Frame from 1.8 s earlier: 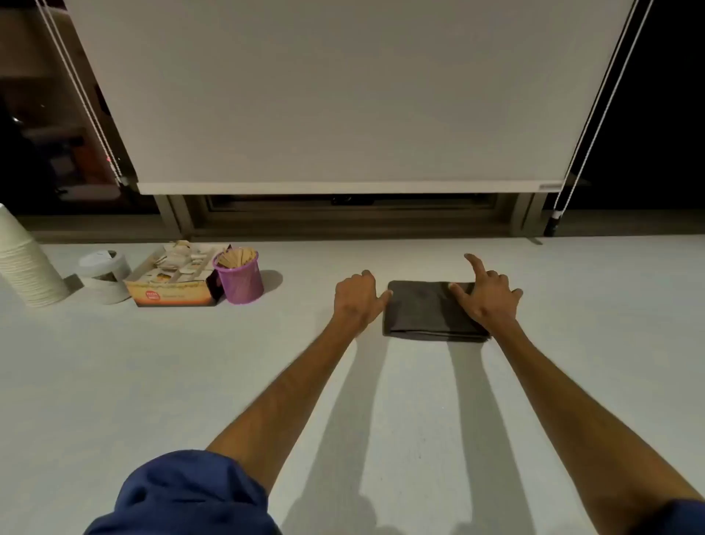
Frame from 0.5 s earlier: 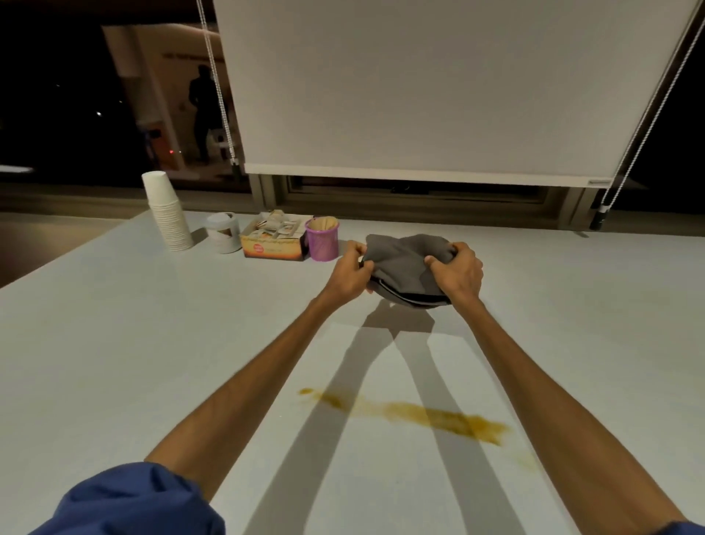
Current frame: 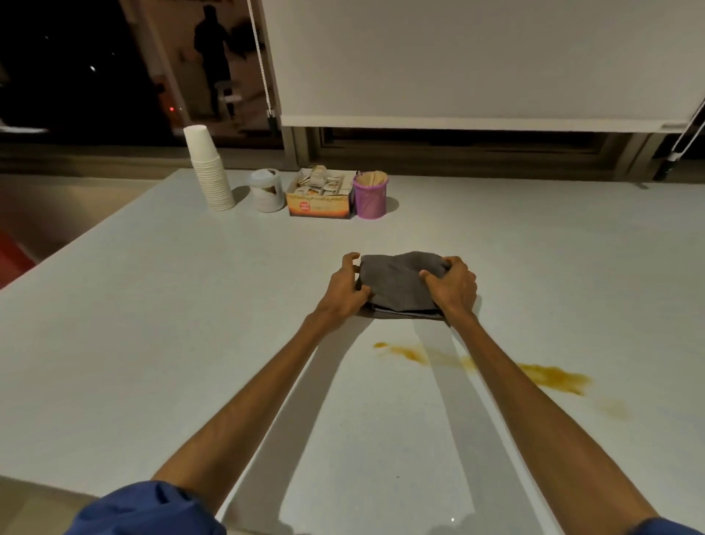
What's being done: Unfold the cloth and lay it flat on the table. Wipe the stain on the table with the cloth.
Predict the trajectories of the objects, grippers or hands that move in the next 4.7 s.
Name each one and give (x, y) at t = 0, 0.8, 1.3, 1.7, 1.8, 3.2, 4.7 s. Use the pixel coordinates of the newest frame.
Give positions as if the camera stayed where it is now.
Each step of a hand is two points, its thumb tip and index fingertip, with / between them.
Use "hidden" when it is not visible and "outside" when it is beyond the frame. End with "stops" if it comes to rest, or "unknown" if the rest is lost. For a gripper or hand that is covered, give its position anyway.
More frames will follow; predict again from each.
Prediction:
dark gray cloth: (404, 283) (435, 287) (423, 305) (420, 323) (419, 347) (475, 351) (528, 362)
left hand: (371, 287)/(362, 256) (341, 304)/(336, 282) (337, 311)/(335, 287) (334, 315)/(333, 290) (332, 316)/(331, 291) (369, 329)/(362, 301) (403, 327)/(386, 299)
right hand: (422, 271)/(443, 264) (391, 281)/(408, 258) (373, 295)/(394, 272) (370, 314)/(388, 286) (368, 340)/(384, 307) (414, 331)/(441, 300) (487, 340)/(498, 309)

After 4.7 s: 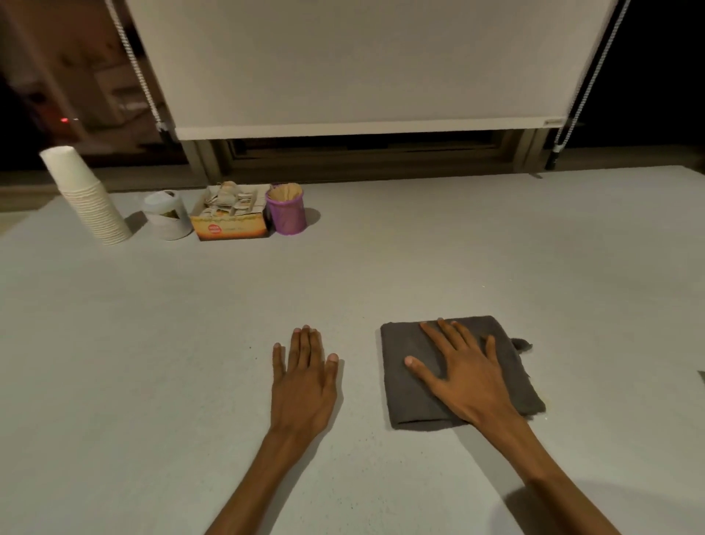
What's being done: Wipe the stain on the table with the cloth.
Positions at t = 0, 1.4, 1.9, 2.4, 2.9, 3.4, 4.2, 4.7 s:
dark gray cloth: (456, 372) (488, 341) (500, 353) (506, 344) (509, 336) (508, 316) (494, 347) (475, 260)
left hand: (329, 357)/(310, 327) (376, 341)/(358, 314) (383, 340)/(368, 313) (383, 338)/(364, 312) (386, 340)/(369, 313) (381, 341)/(365, 313) (378, 319)/(362, 296) (369, 311)/(355, 288)
right hand: (414, 358)/(424, 320) (436, 342)/(439, 302) (453, 362)/(449, 320) (467, 353)/(457, 311) (468, 343)/(460, 301) (463, 319)/(460, 286) (454, 365)/(440, 322) (438, 259)/(441, 240)

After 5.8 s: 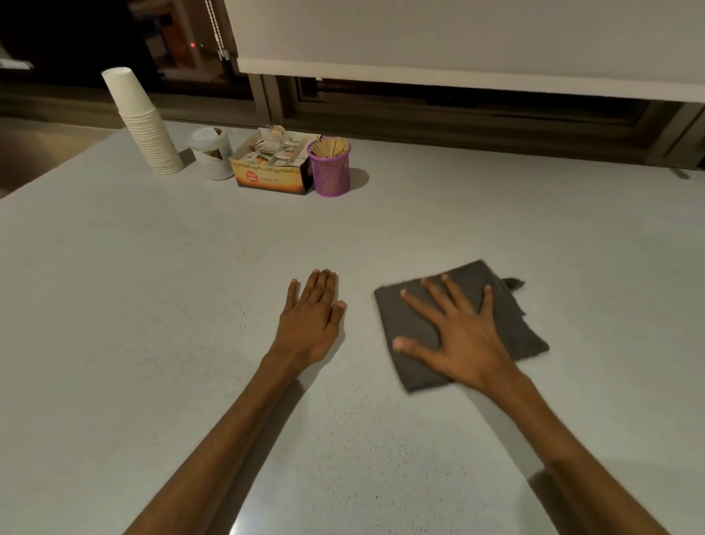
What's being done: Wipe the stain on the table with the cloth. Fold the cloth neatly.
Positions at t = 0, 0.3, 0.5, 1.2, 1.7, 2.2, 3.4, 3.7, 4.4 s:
dark gray cloth: (455, 325) (470, 324) (464, 270) (403, 286) (329, 371) (293, 307) (307, 315) (351, 297) (353, 297)
left hand: (339, 302)/(331, 272) (336, 295)/(334, 265) (318, 296)/(317, 267) (278, 297)/(276, 269) (246, 282)/(245, 260) (205, 282)/(201, 271) (205, 283)/(200, 267) (235, 295)/(234, 275) (320, 246)/(319, 248)
right hand: (401, 340)/(406, 289) (422, 328)/(427, 282) (409, 267)/(427, 235) (357, 287)/(367, 258) (282, 394)/(277, 343) (250, 332)/(248, 290) (258, 332)/(266, 290) (309, 295)/(330, 264) (368, 273)/(377, 273)

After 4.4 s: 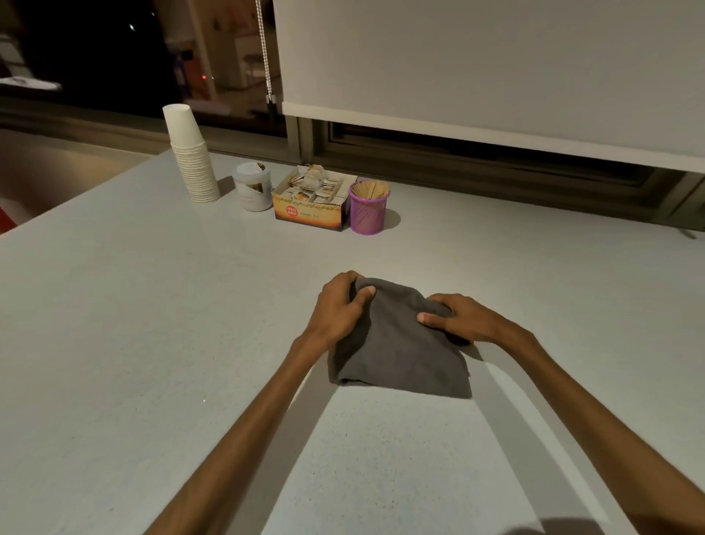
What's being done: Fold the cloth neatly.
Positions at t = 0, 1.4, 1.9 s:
dark gray cloth: (400, 338) (521, 274) (521, 273)
left hand: (372, 286)/(368, 288) (497, 247)/(487, 229) (486, 248)/(477, 241)
right hand: (416, 315)/(420, 315) (544, 253)/(571, 251) (546, 253)/(567, 252)

